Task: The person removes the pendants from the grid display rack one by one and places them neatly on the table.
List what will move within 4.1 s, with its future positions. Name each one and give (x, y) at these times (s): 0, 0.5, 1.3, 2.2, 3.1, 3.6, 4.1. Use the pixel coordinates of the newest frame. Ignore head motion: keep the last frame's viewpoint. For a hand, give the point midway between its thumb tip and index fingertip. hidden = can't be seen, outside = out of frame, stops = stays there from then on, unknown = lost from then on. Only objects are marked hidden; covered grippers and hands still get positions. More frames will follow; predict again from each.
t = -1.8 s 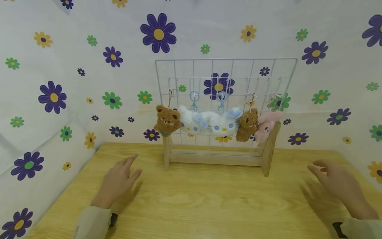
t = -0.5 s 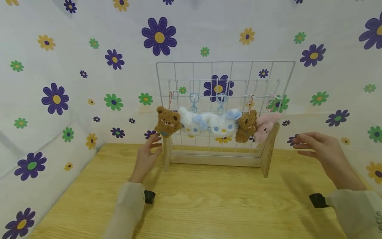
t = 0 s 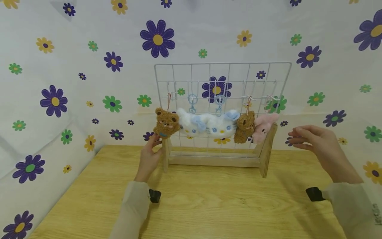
pink plush bunny pendant: (262, 128) (262, 128) (262, 128) (263, 128) (264, 128) (269, 130) (271, 132)
right hand: (291, 130) (287, 121) (276, 108) (272, 102) (268, 101) (276, 99) (280, 101)

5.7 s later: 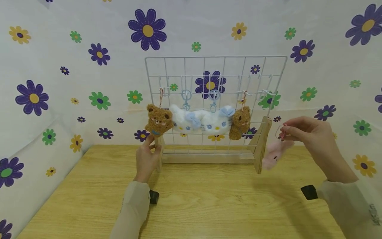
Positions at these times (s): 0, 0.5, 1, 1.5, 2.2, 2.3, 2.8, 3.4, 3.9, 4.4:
pink plush bunny pendant: (275, 154) (281, 161) (283, 168) (283, 175) (286, 189) (287, 190) (288, 198) (280, 194) (274, 196) (271, 196)
right hand: (280, 128) (288, 135) (290, 142) (290, 150) (294, 162) (294, 164) (294, 170) (281, 162) (271, 165) (260, 169)

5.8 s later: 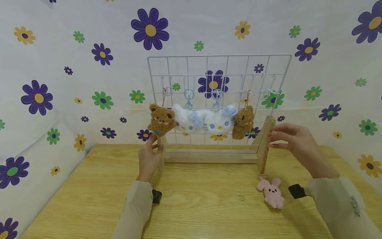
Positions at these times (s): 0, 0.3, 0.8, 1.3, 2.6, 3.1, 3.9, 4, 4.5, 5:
brown plush bear pendant: (243, 122) (243, 122) (243, 122) (243, 122) (244, 125) (244, 130) (252, 136) (253, 136) (254, 143) (258, 146)
right hand: (268, 131) (263, 120) (258, 108) (252, 101) (247, 101) (248, 101) (255, 106) (255, 107) (258, 115) (260, 120)

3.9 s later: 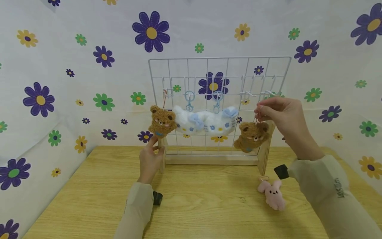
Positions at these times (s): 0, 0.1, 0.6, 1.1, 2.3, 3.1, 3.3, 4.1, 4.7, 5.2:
brown plush bear pendant: (252, 137) (253, 137) (254, 144) (258, 148) (260, 165) (259, 176) (259, 177) (258, 190) (256, 193) (252, 191)
right hand: (255, 107) (255, 108) (259, 117) (261, 121) (265, 139) (264, 149) (263, 152) (262, 166) (260, 164) (255, 160)

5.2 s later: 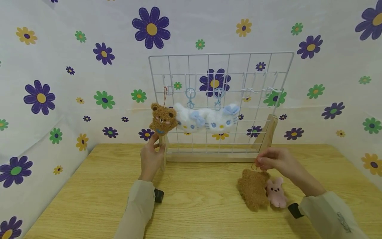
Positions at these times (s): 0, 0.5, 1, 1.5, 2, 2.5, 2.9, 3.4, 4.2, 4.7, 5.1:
right hand: (256, 158) (258, 151) (258, 135) (253, 124) (247, 115) (240, 111) (237, 108) (233, 103) (227, 98) (223, 96) (222, 95)

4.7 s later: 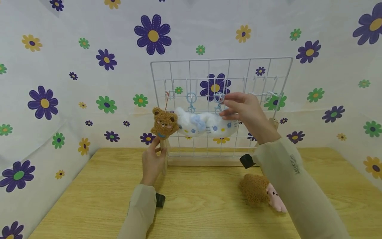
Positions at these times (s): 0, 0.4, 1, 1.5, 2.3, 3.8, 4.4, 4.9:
white plush cat pendant with blue bow: (223, 124) (222, 124) (222, 123) (222, 123) (225, 129) (233, 151) (235, 153) (235, 156)
right hand: (224, 100) (222, 99) (224, 99) (226, 100) (229, 105) (237, 127) (237, 130) (238, 134)

